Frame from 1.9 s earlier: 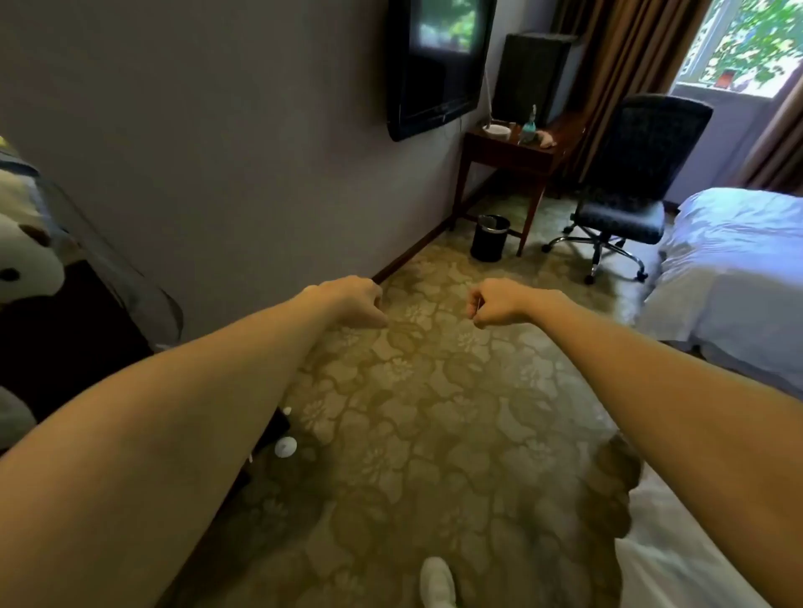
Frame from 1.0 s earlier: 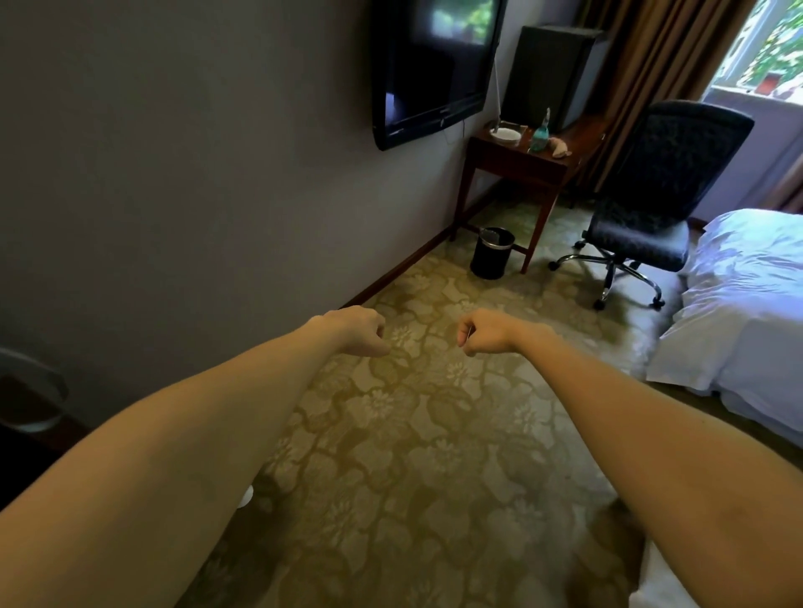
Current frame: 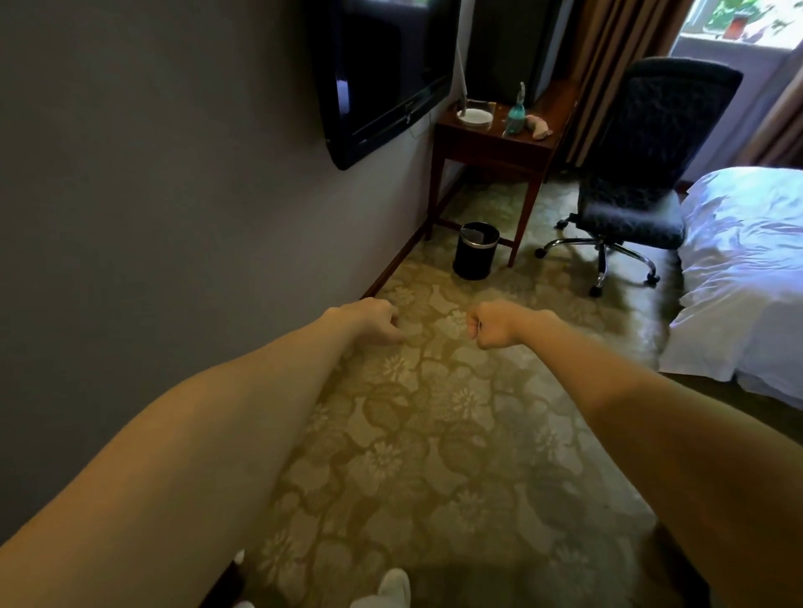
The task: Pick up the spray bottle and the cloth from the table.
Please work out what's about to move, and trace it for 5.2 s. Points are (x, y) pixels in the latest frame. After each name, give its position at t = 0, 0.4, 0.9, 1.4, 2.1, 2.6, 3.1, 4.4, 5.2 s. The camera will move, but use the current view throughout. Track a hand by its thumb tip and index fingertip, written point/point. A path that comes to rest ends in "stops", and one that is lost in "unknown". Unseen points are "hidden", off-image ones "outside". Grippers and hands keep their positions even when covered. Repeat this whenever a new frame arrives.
left hand: (406, 336)/(392, 336) (429, 314)/(418, 314) (463, 255)/(454, 258) (481, 220)/(474, 224) (486, 168)/(481, 172) (519, 156)/(515, 159) (543, 134)/(538, 138) (519, 111)/(513, 106) (521, 104)/(511, 102)
right hand: (477, 336)/(473, 333) (497, 308)/(490, 306) (522, 246)/(515, 245) (535, 218)/(526, 217) (524, 169)/(521, 169) (554, 164)/(551, 163) (587, 140)/(582, 142) (549, 114)/(543, 113) (525, 124)/(523, 122)

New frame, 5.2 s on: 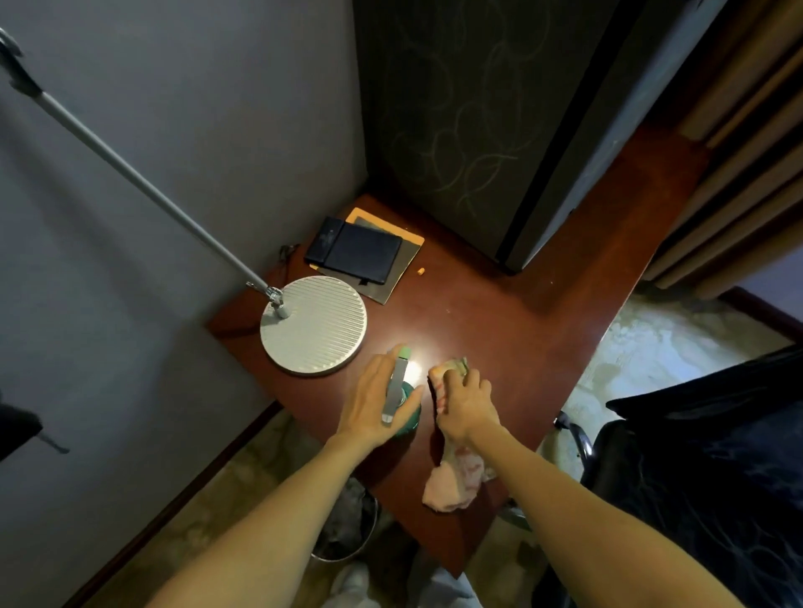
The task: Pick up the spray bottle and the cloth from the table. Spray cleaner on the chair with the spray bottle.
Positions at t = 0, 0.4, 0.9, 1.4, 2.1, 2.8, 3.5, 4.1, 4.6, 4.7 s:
teal spray bottle: (401, 404) (404, 403) (407, 472) outside outside outside outside outside outside outside
pink patterned cloth: (454, 451) (457, 450) (509, 507) outside outside outside outside outside outside outside
left hand: (421, 386)/(404, 347) (415, 387)/(410, 355) (426, 461)/(434, 417) outside/(524, 598) outside outside outside outside outside outside
right hand: (442, 411)/(449, 380) (455, 403)/(461, 372) (512, 454)/(526, 411) outside outside outside outside outside outside outside

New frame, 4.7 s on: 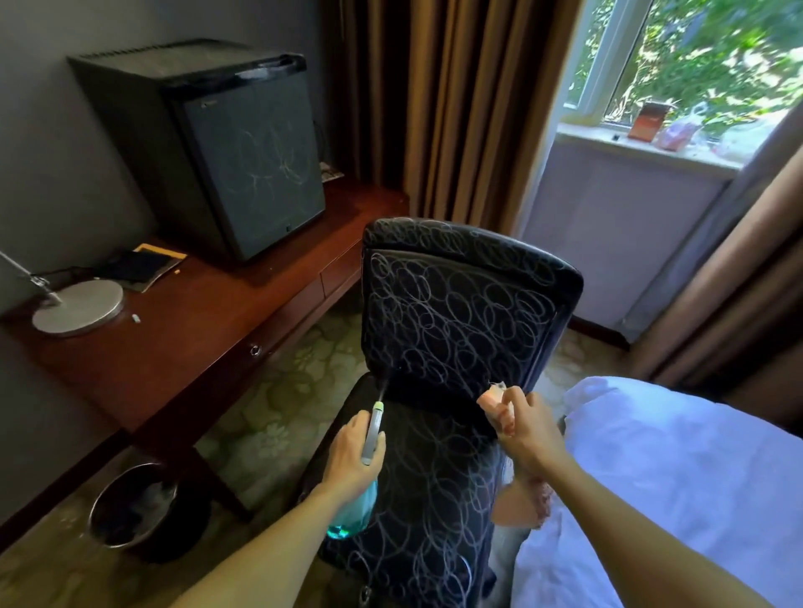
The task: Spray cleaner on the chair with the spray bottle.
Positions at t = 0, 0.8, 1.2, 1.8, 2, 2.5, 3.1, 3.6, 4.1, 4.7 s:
teal spray bottle: (355, 500) outside outside outside outside outside outside outside outside outside
pink patterned cloth: (514, 478) outside outside outside outside outside outside outside outside outside
left hand: (381, 431)/(370, 440) (392, 529)/(381, 534) outside outside outside outside outside outside outside (190, 548)/(183, 548)
right hand: (499, 420)/(507, 405) (499, 559)/(506, 528) (487, 583)/(497, 557) outside/(431, 576) outside/(428, 581) outside outside outside outside/(409, 574) (326, 535)/(330, 500)

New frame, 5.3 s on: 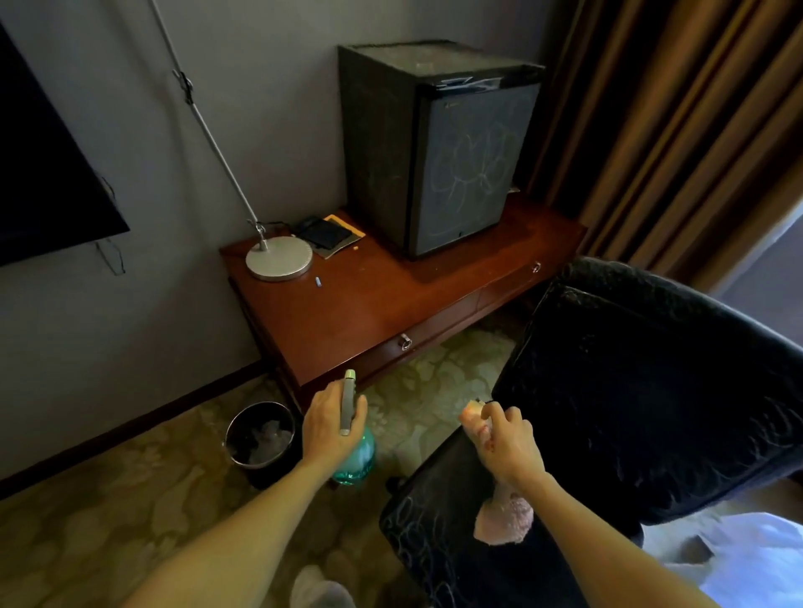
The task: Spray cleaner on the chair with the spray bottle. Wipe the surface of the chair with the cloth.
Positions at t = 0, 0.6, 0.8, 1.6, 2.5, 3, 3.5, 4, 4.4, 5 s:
teal spray bottle: (354, 451) (314, 342) (311, 324) (318, 324) (306, 316) stops
pink patterned cloth: (499, 496) (386, 349) (365, 329) (344, 337) (449, 477) (506, 538) (485, 488) (493, 490) (571, 543) (662, 603)
left hand: (363, 396)/(355, 395) (312, 286)/(308, 291) (311, 269)/(307, 270) (319, 282)/(312, 274) (414, 430)/(425, 386) (490, 517)/(499, 505) (468, 485)/(474, 470) (477, 490)/(495, 469) (550, 542)/(563, 527) (638, 606)/(646, 584)
right hand: (480, 428)/(486, 411) (375, 313)/(380, 301) (355, 297)/(361, 284) (337, 306)/(344, 294) (430, 419)/(436, 401) (496, 522)/(509, 495) (495, 506)/(510, 484) (498, 507)/(514, 486) (583, 562)/(590, 539) outside/(676, 598)

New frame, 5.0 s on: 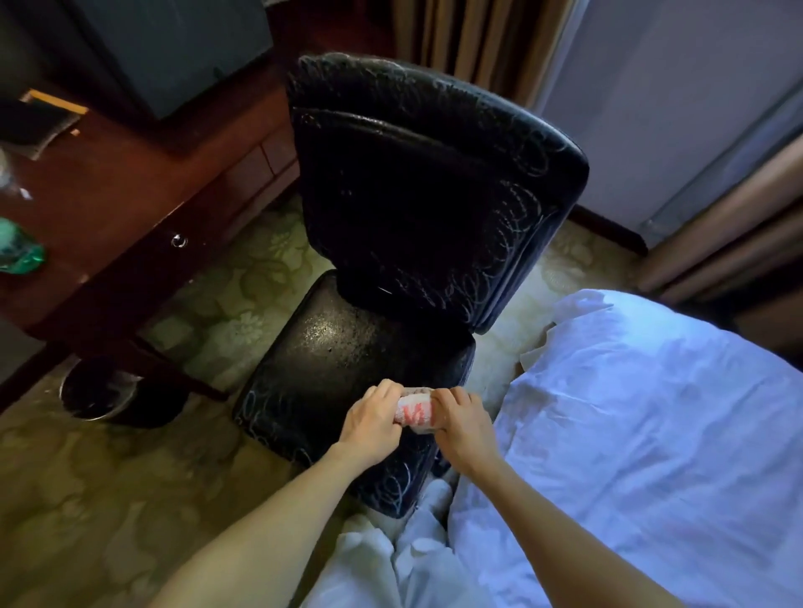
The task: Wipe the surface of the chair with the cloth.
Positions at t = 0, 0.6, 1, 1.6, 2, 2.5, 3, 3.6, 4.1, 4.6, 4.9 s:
pink patterned cloth: (417, 410) (410, 424) (426, 386) (432, 365) (415, 387) (428, 408) (430, 409) (472, 372) stops
left hand: (393, 421)/(402, 400) (385, 433)/(395, 408) (408, 399)/(413, 375) (418, 372)/(418, 353) (405, 403)/(405, 383) (418, 431)/(420, 408) (416, 433)/(419, 411) (457, 382)/(465, 367) (469, 366)/(477, 357) stops
right hand: (435, 423)/(434, 400) (429, 438)/(427, 410) (447, 396)/(439, 375) (450, 371)/(437, 358) (432, 390)/(412, 370) (447, 403)/(421, 394) (446, 408)/(425, 396) (485, 380)/(475, 360) (476, 379)/(475, 358) stops

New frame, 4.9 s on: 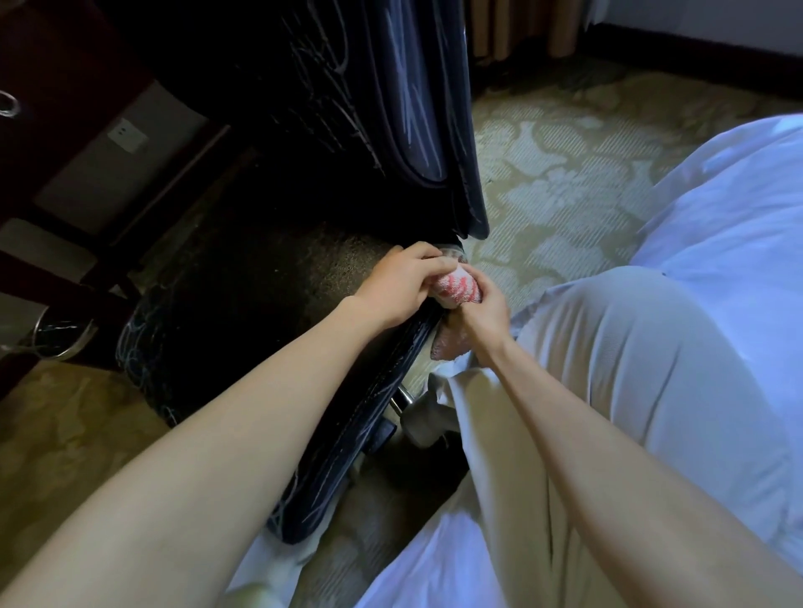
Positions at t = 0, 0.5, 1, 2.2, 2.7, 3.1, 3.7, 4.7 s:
pink patterned cloth: (454, 293) (453, 295) (411, 360) (458, 276) (375, 415) (299, 542) (391, 404) (338, 501)
left hand: (426, 284)/(452, 265) (423, 288)/(448, 266) (378, 361)/(408, 335) (434, 263)/(452, 256) (345, 424)/(367, 407) (268, 558)/(297, 541) (375, 395)/(388, 382) (313, 523)/(333, 504)
right hand: (451, 304)/(450, 269) (449, 306)/(450, 268) (415, 377)/(415, 335) (463, 291)/(455, 256) (385, 441)/(382, 395) (304, 559)/(303, 528) (400, 415)/(395, 387) (345, 517)/(343, 488)

